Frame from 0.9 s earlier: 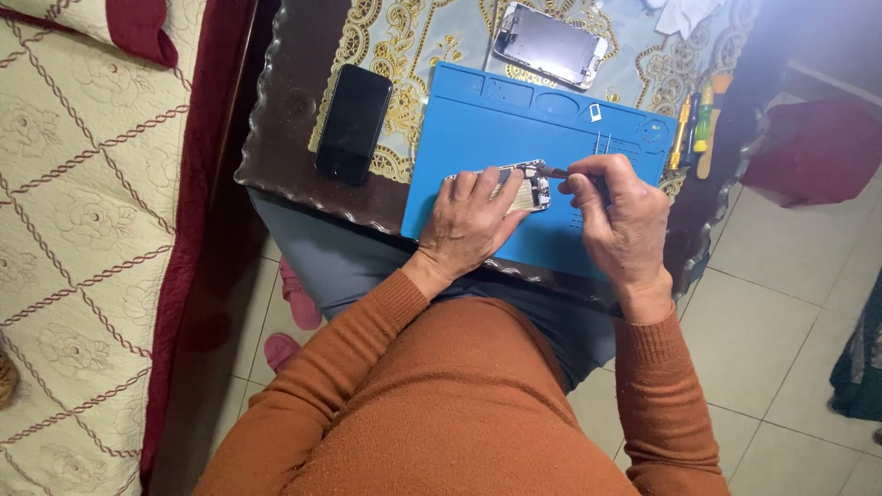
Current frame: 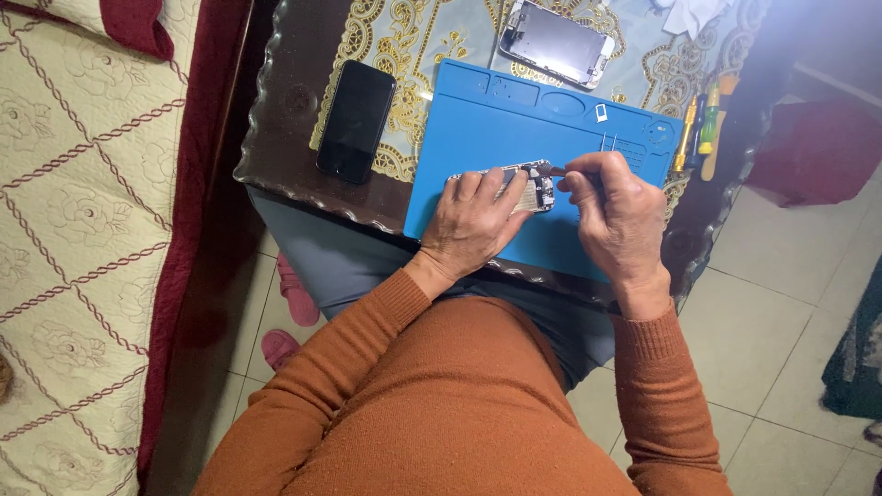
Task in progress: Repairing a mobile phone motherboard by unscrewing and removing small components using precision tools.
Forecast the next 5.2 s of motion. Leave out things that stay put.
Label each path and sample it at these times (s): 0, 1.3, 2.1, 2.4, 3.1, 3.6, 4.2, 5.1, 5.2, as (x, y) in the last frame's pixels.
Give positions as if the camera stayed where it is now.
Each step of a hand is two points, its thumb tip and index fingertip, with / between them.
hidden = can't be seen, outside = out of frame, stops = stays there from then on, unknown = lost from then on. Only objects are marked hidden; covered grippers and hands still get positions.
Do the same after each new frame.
dark precision screwdriver: (561, 172) (568, 178) (572, 189) (571, 192) (581, 190) (574, 173) (560, 173) stops
left hand: (528, 208)/(523, 173) (531, 210)/(523, 177) (520, 165)/(527, 177) (521, 168)/(528, 178) (518, 185)/(516, 182) (531, 210)/(527, 171) stops
right hand: (569, 172)/(570, 171) (581, 179)/(581, 178) (595, 198)/(589, 194) (595, 200)/(590, 196) (598, 194)/(595, 191) (589, 172)/(588, 173) (566, 173)/(570, 173) (563, 173)/(567, 173) (559, 175)/(566, 172)

